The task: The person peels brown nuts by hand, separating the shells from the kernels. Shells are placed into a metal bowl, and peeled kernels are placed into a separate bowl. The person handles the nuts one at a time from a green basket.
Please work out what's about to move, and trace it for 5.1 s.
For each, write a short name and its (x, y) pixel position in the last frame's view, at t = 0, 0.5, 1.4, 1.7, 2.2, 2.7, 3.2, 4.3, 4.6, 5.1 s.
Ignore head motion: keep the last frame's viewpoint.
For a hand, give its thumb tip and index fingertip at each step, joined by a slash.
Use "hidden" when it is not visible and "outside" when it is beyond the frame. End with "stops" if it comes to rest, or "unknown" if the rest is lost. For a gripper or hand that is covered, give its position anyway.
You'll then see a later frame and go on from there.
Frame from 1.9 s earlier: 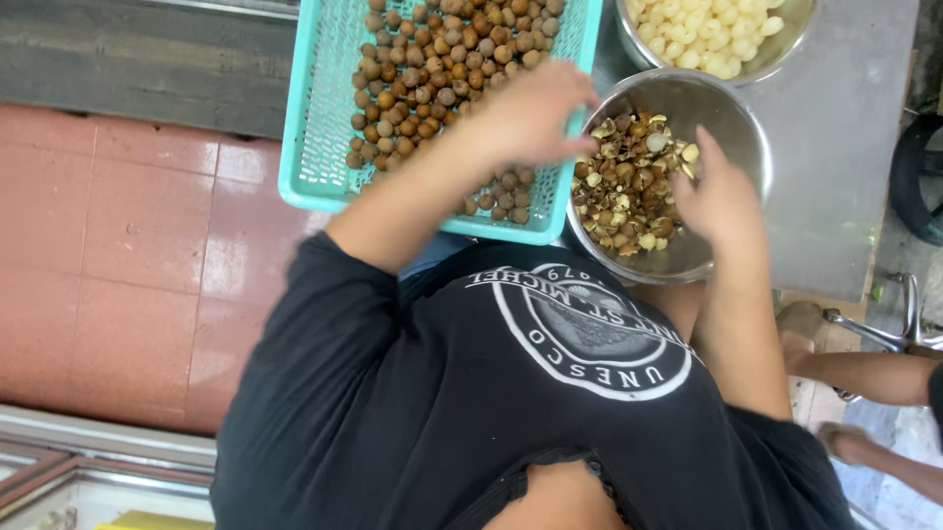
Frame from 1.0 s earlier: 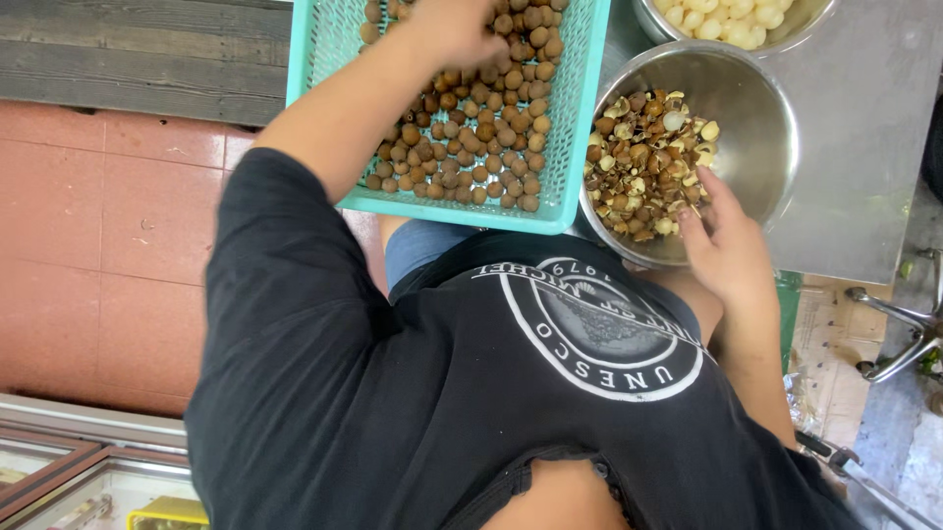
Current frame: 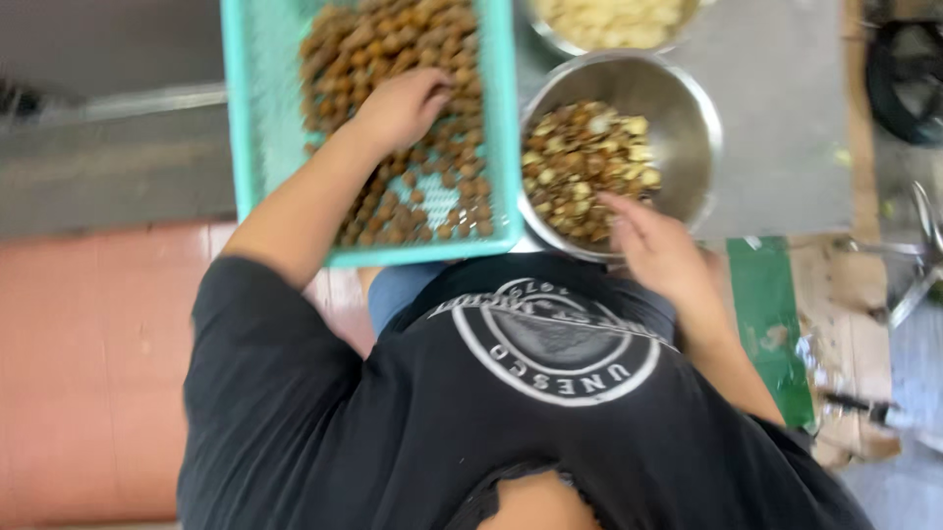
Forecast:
thin wooden peeling stick: hidden (699, 210) (721, 200) (723, 207) (686, 190) (654, 176) (654, 166) (706, 216) (697, 218) (684, 226)
round longan fruit: (439, 94) (634, 136) (644, 150) (643, 152) (628, 153) (633, 139) (636, 137) (629, 161) stops
left hand: (445, 96)/(448, 82) (616, 134)/(639, 116) (631, 145)/(648, 141) (634, 150)/(649, 149) (619, 170)/(619, 190) (622, 143)/(641, 122) (626, 151)/(638, 121) (616, 153)/(620, 150) (623, 155)/(630, 145) (623, 150)/(629, 145)
right hand: (617, 224)/(604, 196) (675, 190)/(663, 158) (673, 181)/(665, 136) (666, 173)/(661, 138) (672, 153)/(664, 132) (660, 179)/(661, 164) (657, 166)/(652, 158) (654, 181)/(664, 178) (643, 179)/(656, 179) (643, 176)/(646, 178)

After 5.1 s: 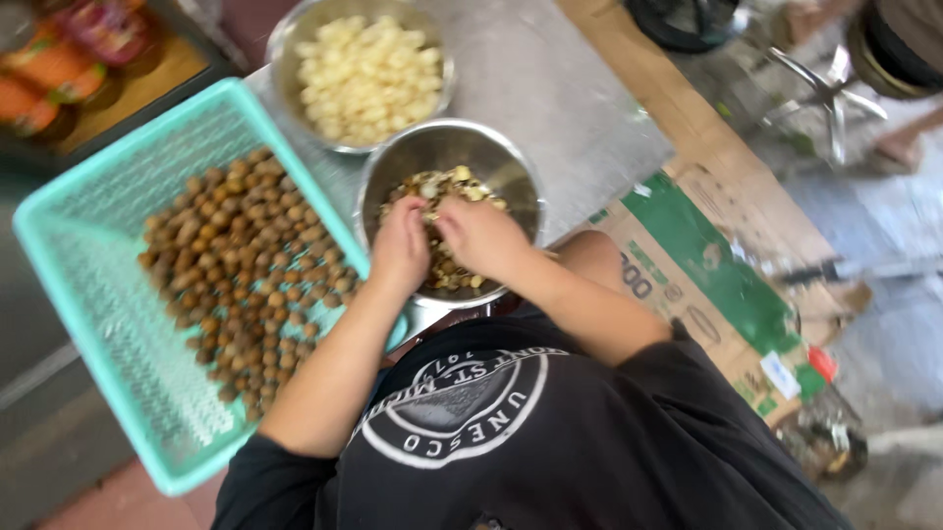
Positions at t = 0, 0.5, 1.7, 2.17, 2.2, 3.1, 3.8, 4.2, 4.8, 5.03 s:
thin wooden peeling stick: (494, 237) (486, 248) (436, 215) (458, 194) (454, 195) hidden (452, 196) (424, 170) (445, 171) (442, 177)
round longan fruit: (427, 215) (428, 228) (412, 215) (417, 202) (420, 201) (397, 197) (400, 204) (409, 194) (412, 197) (404, 192)
left hand: (414, 208)/(420, 200) (417, 207)/(436, 235) (389, 194)/(421, 218) (412, 213)/(413, 187) (413, 214)/(414, 188) (385, 201)/(393, 184) (404, 210)/(400, 187) (399, 202)/(398, 180) (404, 201)/(405, 180) (391, 195)/(404, 176)
right hand: (437, 220)/(443, 219) (432, 244)/(437, 238) (426, 214)/(427, 231) (448, 205)/(449, 193) (442, 205)/(444, 193) (434, 218)/(429, 191) (415, 207)/(409, 194) (421, 191)/(430, 190) (425, 188)/(420, 191) (431, 186)/(441, 188)

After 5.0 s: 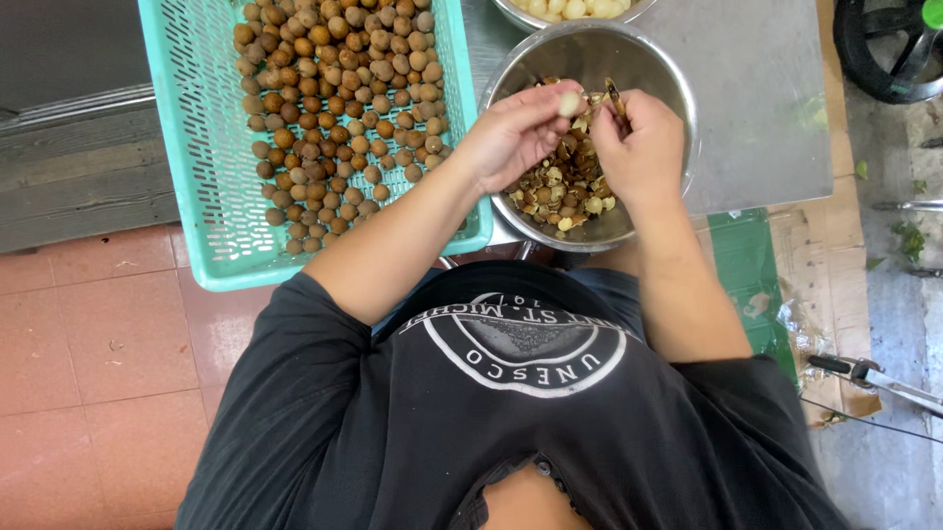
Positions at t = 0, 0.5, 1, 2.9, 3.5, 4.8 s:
thin wooden peeling stick: (617, 106) (639, 153) (626, 154) (568, 263) (592, 230) (637, 207)
left hand: (556, 100)/(576, 85) (553, 103)/(559, 77) (545, 106)/(554, 97) (354, 77)/(352, 69) (346, 117)/(357, 90) (291, 140)/(278, 123)
right hand: (601, 111)/(608, 117) (594, 132)/(587, 84) (586, 135)/(564, 94) (583, 204)/(571, 209) (617, 192)/(596, 187) (673, 158)/(653, 155)

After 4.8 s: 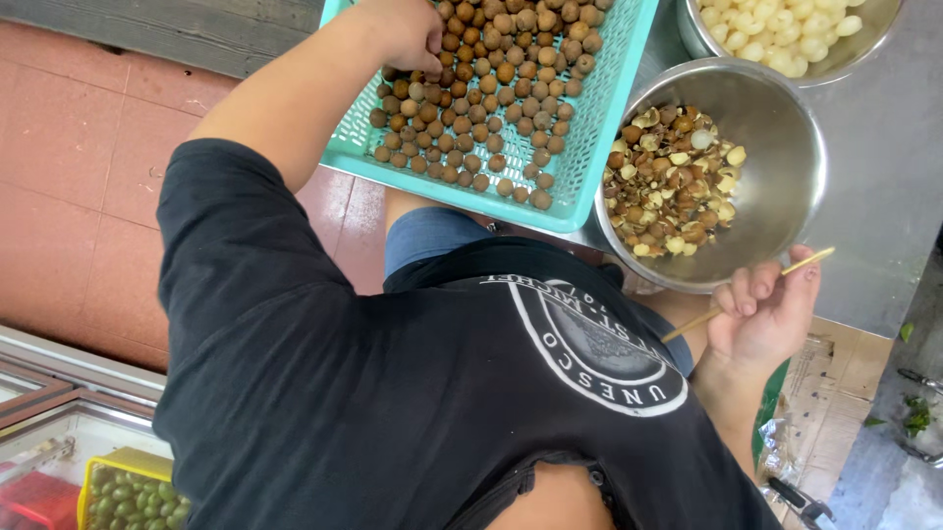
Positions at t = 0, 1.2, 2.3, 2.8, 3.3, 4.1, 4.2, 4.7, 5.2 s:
thin wooden peeling stick: (746, 296) (730, 295) (812, 250) (789, 230) hidden hidden hidden (727, 198) (736, 186)
left hand: (434, 70)/(429, 48) (424, 54)/(424, 33) (709, 153)/(714, 171) (710, 146)/(717, 169) (706, 167)/(732, 147) (703, 164)/(733, 141) (700, 155)/(729, 137) (695, 148)/(724, 139) (701, 157)/(728, 144)
right hand: (809, 269)/(791, 257) (780, 266)/(767, 247) (747, 209)/(745, 157) (736, 192)/(737, 150) (749, 195)/(763, 158) (756, 173)/(758, 152) (754, 170)/(756, 150) (724, 203)/(746, 182) (737, 191)/(733, 181)

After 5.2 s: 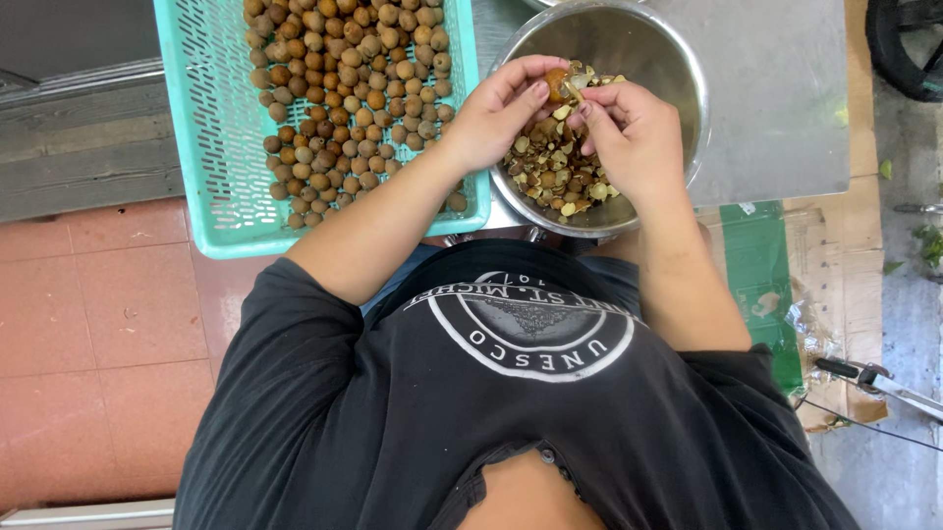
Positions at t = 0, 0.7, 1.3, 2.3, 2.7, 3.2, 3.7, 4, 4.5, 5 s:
thin wooden peeling stick: (584, 102) (635, 152) (652, 154) (651, 142) (650, 139) (654, 151) (587, 136) (577, 125) (622, 98) (608, 105)
round longan fruit: (557, 85) (554, 97) (567, 106) (563, 96) (558, 104) (568, 109) (560, 125) (555, 105) (575, 103) (583, 101)
left hand: (544, 90)/(563, 67) (541, 72)/(555, 87) (557, 93)/(570, 85) (551, 84)/(567, 81) (554, 68)/(557, 116) (564, 111)/(567, 91) (561, 91)/(546, 128) (556, 65)/(554, 126) (565, 110)/(583, 77) (563, 114)/(582, 86)
right hand: (585, 106)/(580, 98) (567, 117)/(580, 108) (585, 114)/(594, 112) (584, 112)/(591, 111) (577, 120)/(588, 118) (586, 123)/(595, 119) (576, 133)/(575, 142) (585, 111)/(576, 128) (598, 109)/(602, 95) (584, 106)/(589, 96)

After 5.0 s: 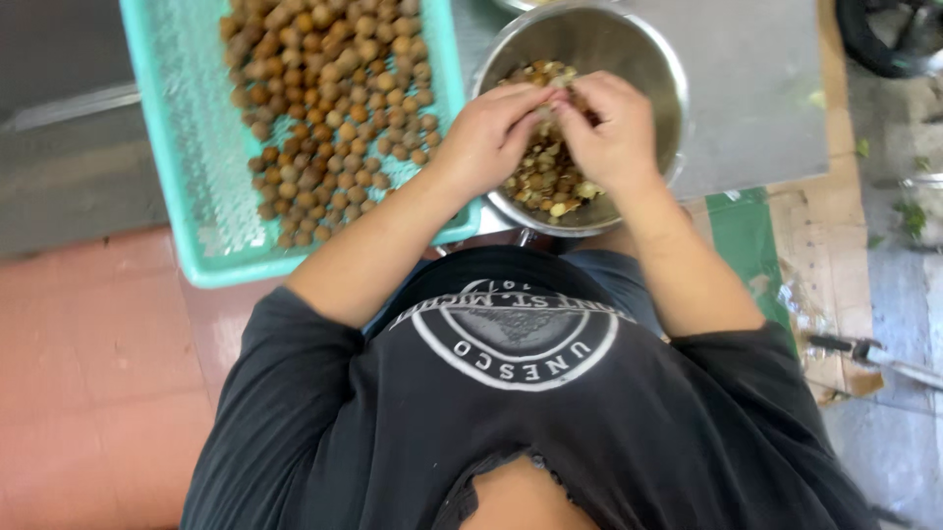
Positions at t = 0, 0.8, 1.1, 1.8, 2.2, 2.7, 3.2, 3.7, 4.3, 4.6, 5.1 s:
thin wooden peeling stick: (581, 103) (556, 101) (564, 112) hidden hidden hidden hidden (571, 139) (551, 153) (560, 162) (557, 124)
round longan fruit: (556, 102) (510, 76) (509, 65) (531, 99) (561, 78) hidden hidden hidden hidden hidden hidden
left hand: (537, 116)/(554, 86) (497, 79)/(509, 53) (493, 67)/(502, 41) (525, 98)/(527, 80) (516, 87)/(526, 72) (330, 124)/(326, 102) (353, 140)/(301, 67) (305, 119)/(304, 98) (357, 118)/(340, 87) (383, 98)/(379, 83) (493, 81)/(519, 54)
right hand: (558, 106)/(561, 96) (549, 104)/(555, 92) (554, 119)/(559, 104) (545, 119)/(525, 79) (578, 75)/(575, 41) (588, 54)/(582, 11) (571, 139)/(559, 103) (568, 142)/(552, 127) (553, 164)/(533, 141) (556, 173)/(537, 147) (561, 128)/(544, 103)

